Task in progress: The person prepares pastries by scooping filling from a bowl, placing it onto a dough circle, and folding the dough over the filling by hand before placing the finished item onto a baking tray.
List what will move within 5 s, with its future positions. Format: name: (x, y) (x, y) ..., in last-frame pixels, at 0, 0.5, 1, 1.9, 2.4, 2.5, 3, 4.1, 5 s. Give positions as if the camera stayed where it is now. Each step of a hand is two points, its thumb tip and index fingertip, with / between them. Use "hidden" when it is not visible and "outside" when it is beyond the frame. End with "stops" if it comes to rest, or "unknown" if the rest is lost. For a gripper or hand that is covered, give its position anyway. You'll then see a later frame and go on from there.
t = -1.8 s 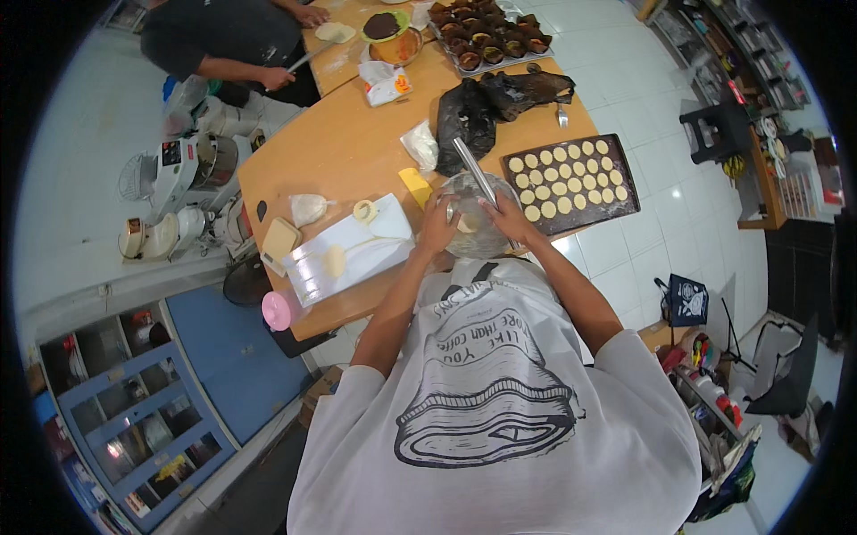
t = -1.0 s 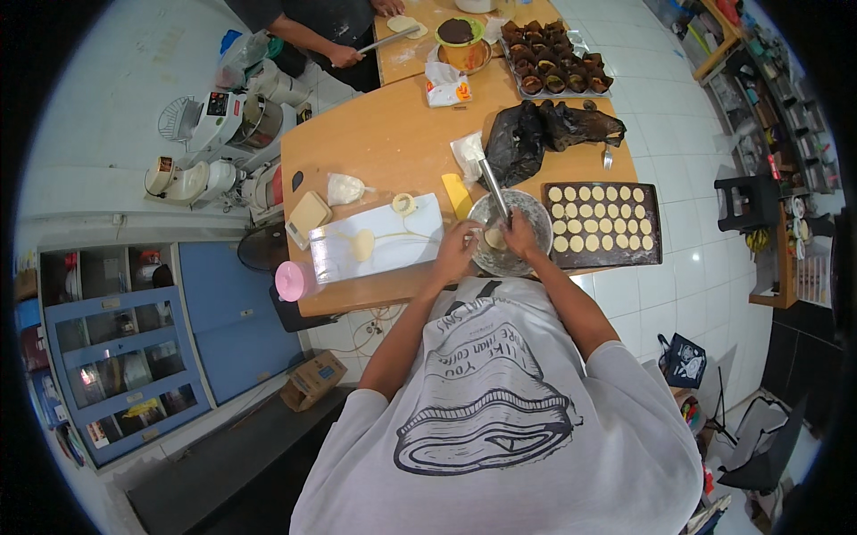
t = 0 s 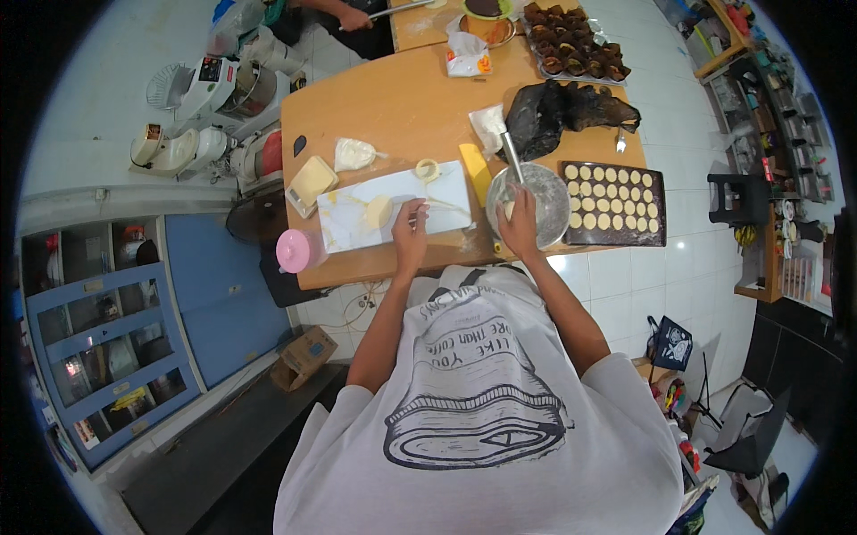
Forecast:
round dough cutter: (427, 170) (436, 169) (391, 209) (393, 208) (393, 207) (393, 208) (400, 206) hidden (386, 203)
left hand: (422, 210)/(424, 203) (352, 207)/(352, 199) (368, 198)/(366, 180) (373, 200)/(367, 179) (375, 201)/(366, 178) (376, 201)/(369, 177) (386, 206)/(381, 175) unknown
right hand: (501, 206)/(512, 185) (431, 177)/(449, 157) (389, 220)/(400, 198) (388, 220)/(403, 200) (390, 220)/(405, 196) (402, 215)/(421, 188) (410, 208)/(447, 168) unknown

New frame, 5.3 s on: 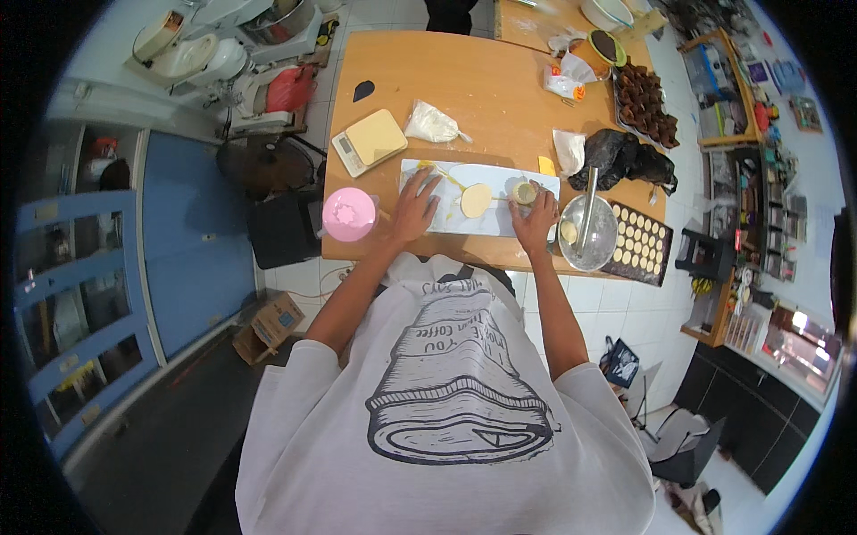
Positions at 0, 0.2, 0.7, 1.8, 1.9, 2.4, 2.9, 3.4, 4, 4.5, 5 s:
round dough cutter: (524, 194) (527, 193) (523, 191) (523, 191) (523, 191) (523, 191) (523, 191) (523, 191) (523, 191) (524, 195) (488, 198)
flattened dough piece: (475, 201) (475, 201) (475, 201) (472, 193) (474, 192) (547, 195) (495, 206) (465, 205) stops
left hand: (437, 196)/(438, 176) (440, 207)/(441, 187) (459, 218)/(450, 200) (447, 193)/(432, 190) (450, 191)/(435, 188) (516, 186)/(505, 160) (468, 200)/(462, 183) (450, 203)/(449, 202) (454, 204)/(451, 199) (445, 199)/(442, 182) (449, 198)/(450, 171)
right hand: (512, 201)/(533, 182) (516, 196)/(535, 178) (527, 194)/(534, 179) (541, 194)/(537, 180) (541, 194)/(538, 180) (552, 179)/(534, 178) (509, 187)/(486, 193) (483, 192)/(465, 195) (502, 200)/(487, 197) (511, 202)/(532, 188) (478, 209)/(498, 190)

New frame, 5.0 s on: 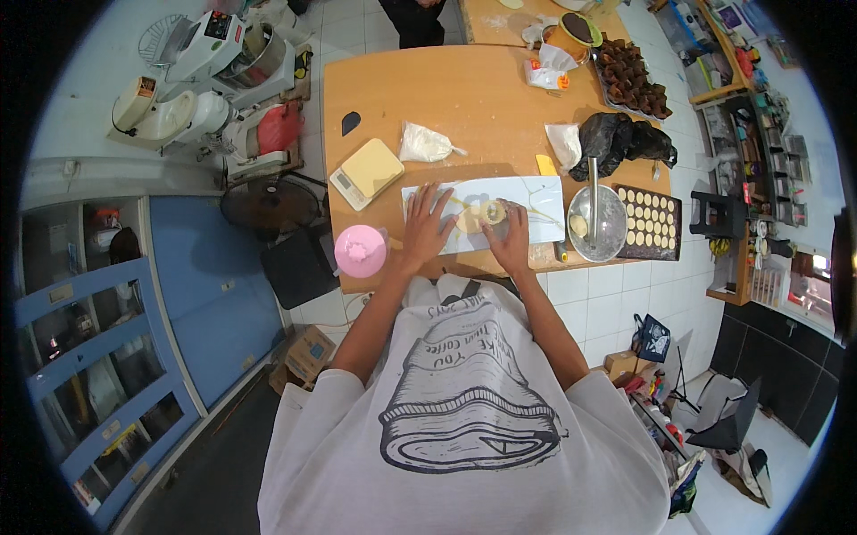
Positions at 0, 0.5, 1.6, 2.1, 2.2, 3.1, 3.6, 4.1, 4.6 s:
round dough cutter: (493, 211) (486, 219) (476, 219) (473, 220) (473, 220) (468, 218) stops
right hand: (485, 223)/(501, 201) (479, 229)/(495, 206) (471, 234)/(485, 207) (495, 220)/(517, 186) (493, 220)/(516, 185) (475, 220)/(486, 176) (476, 219)/(483, 175) stops

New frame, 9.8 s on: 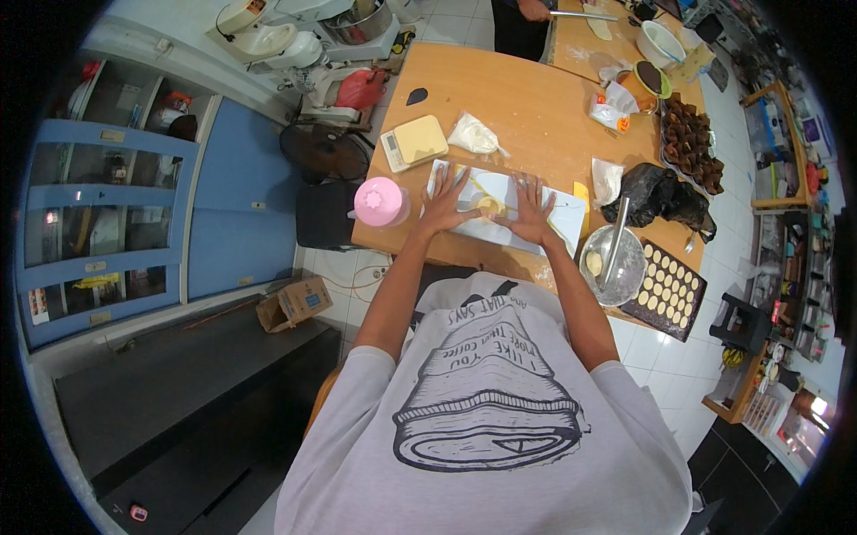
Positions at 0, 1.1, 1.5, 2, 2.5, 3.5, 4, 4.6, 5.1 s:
round dough cutter: (487, 207) (487, 209) (486, 209) (486, 208) (486, 207) (489, 209) (490, 207) (521, 178) (551, 215)
right hand: (489, 221)/(515, 175) (493, 204)/(515, 176) (491, 204)/(514, 176) (492, 202)/(514, 175) (494, 203)/(514, 176) (486, 222)/(490, 195) (488, 221)/(491, 195) (514, 196)/(522, 167) (543, 229)/(553, 201)

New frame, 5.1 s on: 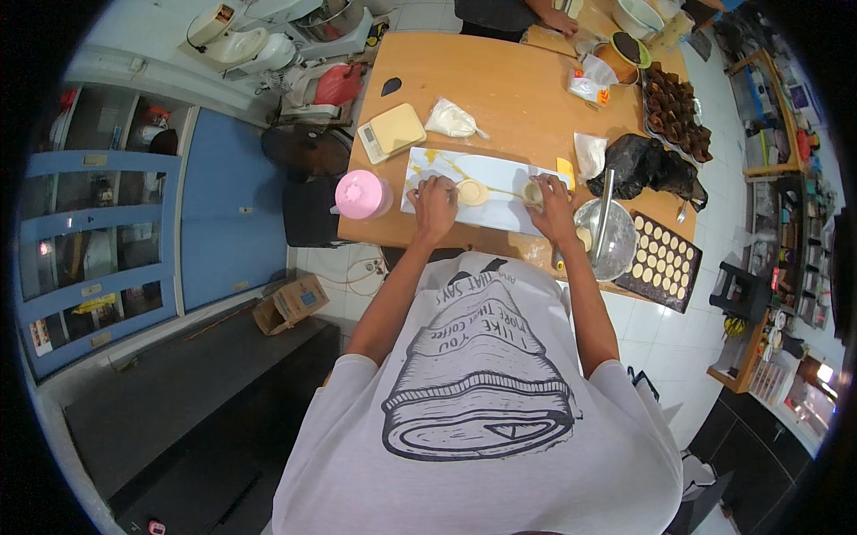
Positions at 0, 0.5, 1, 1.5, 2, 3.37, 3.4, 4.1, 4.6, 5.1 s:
flattened dough piece: (470, 193) (472, 192) (487, 186) (495, 183) (488, 192) (483, 211) (482, 211) (482, 210) (486, 217) (491, 216)
left hand: (454, 192)/(452, 186) (457, 187)/(453, 181) (479, 181)/(477, 171) (468, 171)/(474, 158) (457, 172)/(479, 178) (465, 202)/(473, 188) (465, 202)/(472, 188) (461, 196)/(468, 180) (480, 190)/(492, 185) (481, 209)/(480, 184)
right hand: (528, 207)/(535, 178) (534, 205)/(543, 180) (526, 202)/(527, 184) (519, 180)/(499, 175) (506, 188)/(496, 178) (507, 206)/(501, 201) (506, 207)/(500, 201) (502, 207)/(494, 202) (487, 219)/(486, 209) (492, 219)/(492, 211)

